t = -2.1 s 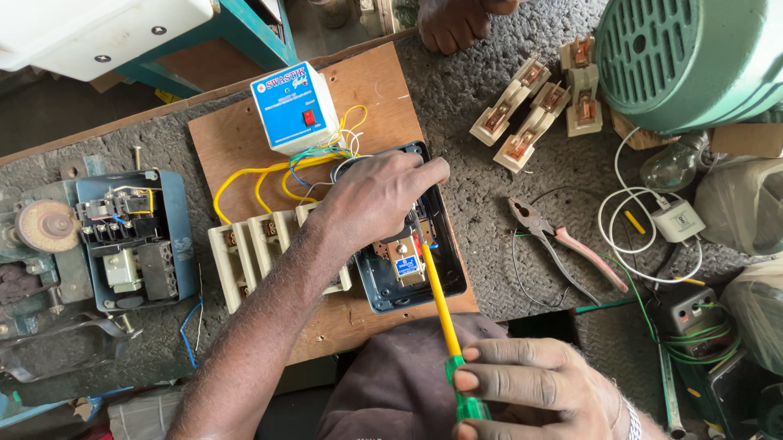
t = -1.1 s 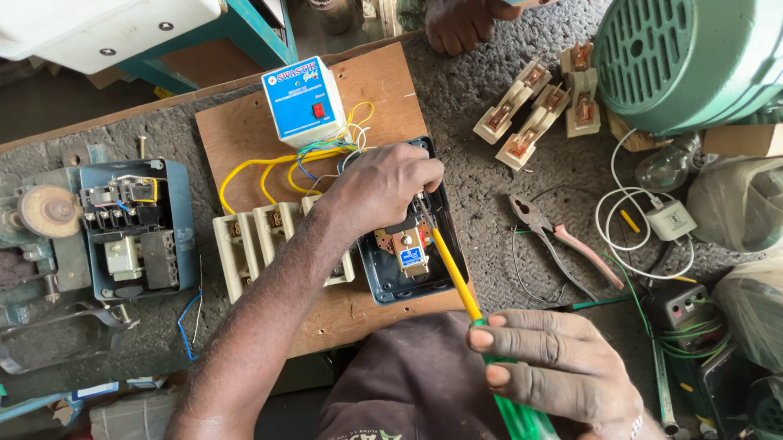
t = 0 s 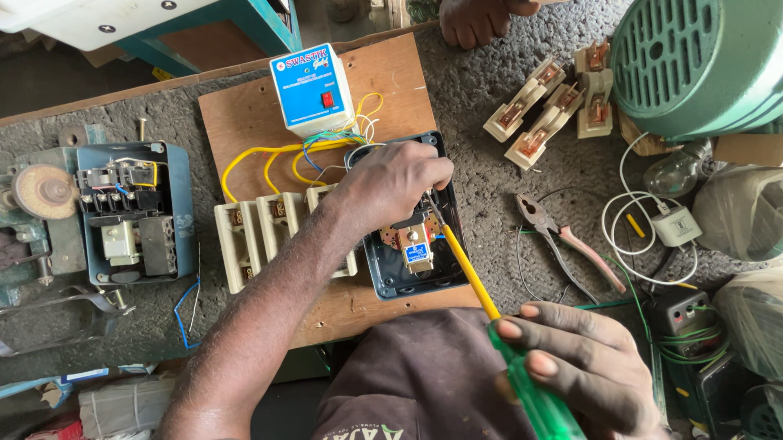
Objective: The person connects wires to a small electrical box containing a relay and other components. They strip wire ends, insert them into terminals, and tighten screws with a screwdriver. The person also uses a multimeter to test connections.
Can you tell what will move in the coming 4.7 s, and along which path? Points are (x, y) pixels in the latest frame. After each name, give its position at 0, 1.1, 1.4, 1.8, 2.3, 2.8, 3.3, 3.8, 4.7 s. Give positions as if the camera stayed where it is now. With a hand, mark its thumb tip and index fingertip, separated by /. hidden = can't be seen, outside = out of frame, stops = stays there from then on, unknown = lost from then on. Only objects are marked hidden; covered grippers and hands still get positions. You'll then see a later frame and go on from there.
yellow screwdriver with green handle: (489, 308) (484, 311) (501, 301) (454, 308) (457, 305) (500, 301) (489, 313) (483, 318) (470, 305)
left hand: (423, 183)/(431, 184) (423, 182)/(435, 183) (425, 178)/(438, 182) (420, 182)/(432, 189) (419, 181)/(434, 186) (417, 182)/(433, 184) (426, 202)/(441, 192) (428, 207)/(433, 200) (417, 180)/(446, 175)
right hand: (506, 387)/(529, 349) outside/(524, 349) (560, 336)/(536, 287) (496, 434)/(480, 330) outside/(492, 328) (527, 356)/(550, 311) (527, 408)/(523, 336) outside/(508, 353) outside/(493, 346)

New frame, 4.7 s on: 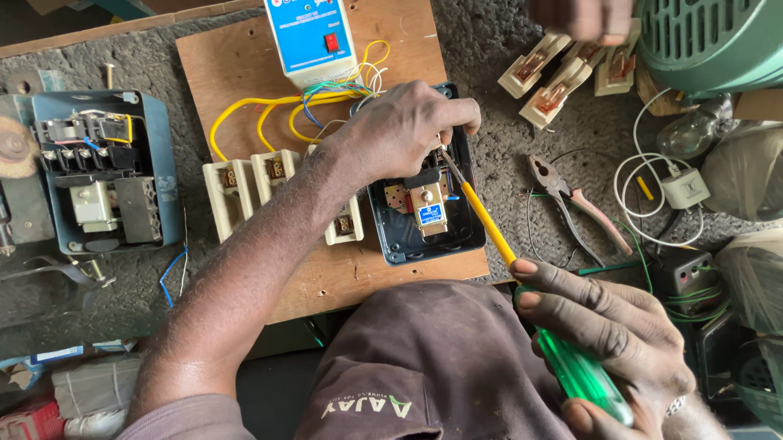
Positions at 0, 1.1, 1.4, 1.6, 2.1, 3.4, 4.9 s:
yellow screwdriver with green handle: (509, 259) (513, 147) (491, 145) (524, 130) (647, 253) (477, 298) (496, 311)
thin white wire: (365, 100) (434, 119) (423, 87) (425, 96) hidden hidden hidden
left hand: (432, 134)/(465, 128) (427, 101)/(437, 87) (417, 123)/(430, 103) (426, 125)/(441, 124) (438, 152)/(445, 143) (417, 152)/(436, 145) (421, 153)/(423, 145)
right hand: (569, 407)/(532, 302) (513, 160)/(508, 119) (495, 159)/(486, 118) (525, 149)/(524, 101) (712, 263)/(695, 242) (486, 376)/(510, 341) (504, 371)/(529, 335)

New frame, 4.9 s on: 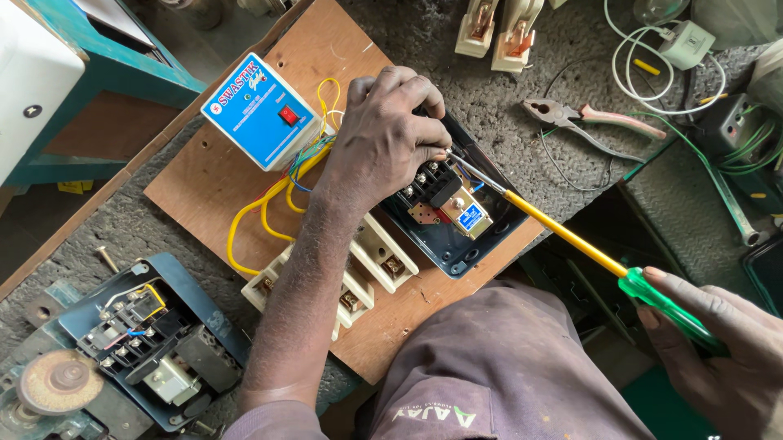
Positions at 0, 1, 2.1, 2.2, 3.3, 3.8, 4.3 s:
yellow screwdriver with green handle: (599, 258) (587, 259) (576, 275) (576, 277) (590, 278) (587, 274) (612, 258)
thin white wire: hidden hidden hidden hidden hidden (416, 130) (433, 145)
left hand: (446, 156)/(445, 147) (432, 143)/(439, 139) (425, 135)/(427, 136) (419, 139)/(427, 136) (415, 144)/(425, 135) (418, 133)/(414, 127) (433, 138)/(428, 126)
right hand: (643, 308)/(650, 265) (624, 340)/(602, 275) (634, 332)/(592, 297) (639, 340)/(594, 306) (612, 319)/(618, 283) (609, 317)/(618, 279) (631, 289)/(643, 252)

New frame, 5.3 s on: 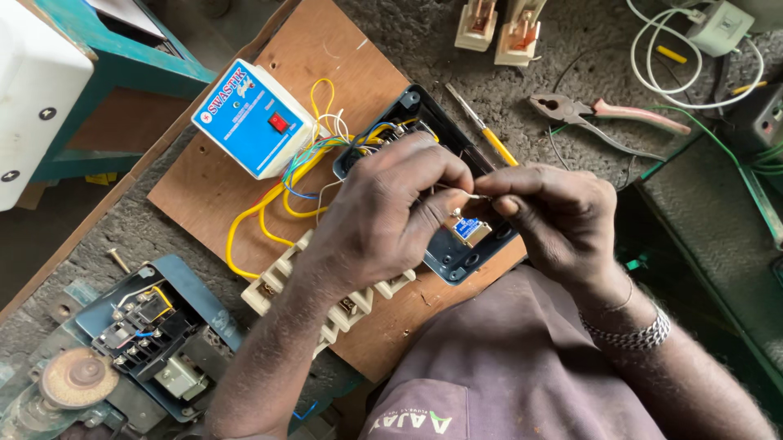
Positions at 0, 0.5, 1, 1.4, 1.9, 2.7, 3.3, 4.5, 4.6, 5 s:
thin white wire: (472, 196) (480, 210) (483, 217) (484, 222) (479, 226) (430, 146) (430, 146) (441, 149) (438, 140) (439, 134)
left hand: (463, 193)/(456, 185) (471, 208)/(465, 200) (477, 220)/(471, 212) (479, 225)/(474, 215) (473, 228)/(469, 217) (422, 148)/(433, 134) (428, 147)/(434, 137) (440, 151)/(433, 143) (437, 151)/(429, 147) (434, 153)/(423, 147)
right hand: (494, 196)/(485, 181) (505, 216)/(494, 200) (498, 218)/(500, 206) (493, 207)/(507, 208) (492, 211)/(501, 217) (448, 155)/(445, 136) (449, 144)/(454, 149) (471, 159)/(459, 140) stops

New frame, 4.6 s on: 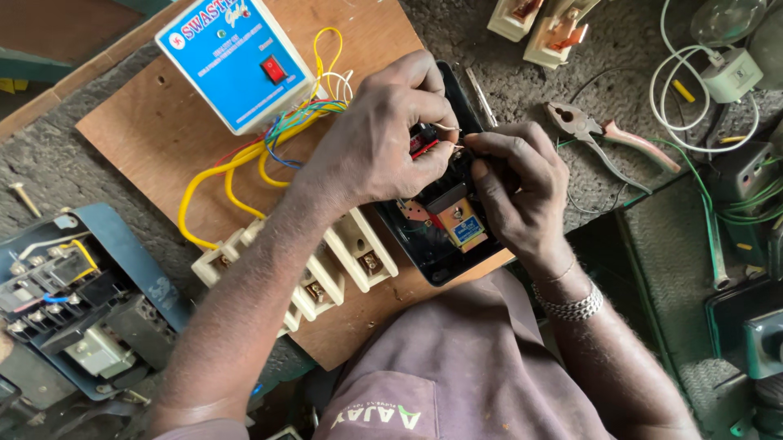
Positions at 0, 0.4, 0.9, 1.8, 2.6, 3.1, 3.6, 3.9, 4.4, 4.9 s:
thin white wire: (450, 132) (453, 125) (447, 133) (461, 150) (449, 152) (441, 156) (451, 143) (458, 134) (454, 147) (467, 132)
left hand: (448, 144)/(441, 138) (444, 146)/(435, 137) (443, 145)/(439, 138) (453, 127)/(437, 137) (451, 138)/(446, 134) (438, 140)/(444, 136) (422, 131)/(426, 135) (419, 133)/(431, 129) (425, 136)/(439, 137) (428, 123)/(449, 123)
right hand: (478, 162)/(475, 139) (475, 163)/(475, 137) (472, 167)/(467, 140) (470, 167)/(469, 142) (471, 164)/(469, 140) (469, 168)/(468, 140) (461, 157)/(466, 133) (493, 159)/(504, 132) (490, 166)/(479, 143) (487, 132)/(490, 118)

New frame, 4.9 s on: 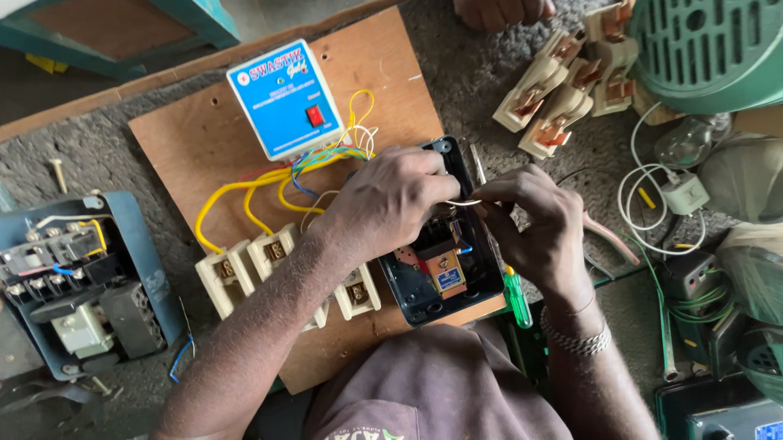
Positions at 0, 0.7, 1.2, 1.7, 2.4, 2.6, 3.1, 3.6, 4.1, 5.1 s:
thin white wire: (462, 203) (460, 195) (459, 194) (458, 194) (454, 193) (454, 191) (439, 184) (449, 187) stops
left hand: (431, 189)/(449, 193) (443, 193)/(441, 193) (446, 194)/(444, 192) (444, 192)/(441, 193) (440, 197)/(445, 188) (442, 196)/(448, 186) (441, 194)/(475, 190) (447, 207)/(451, 206) stops
right hand: (479, 207)/(483, 197) (470, 200)/(470, 190) (470, 198)/(475, 191) (468, 200)/(472, 193) (463, 204)/(464, 192) (465, 201)/(466, 192) (465, 203)/(466, 193) (462, 203)/(465, 192) (461, 201)/(464, 195) (469, 206)/(464, 194)

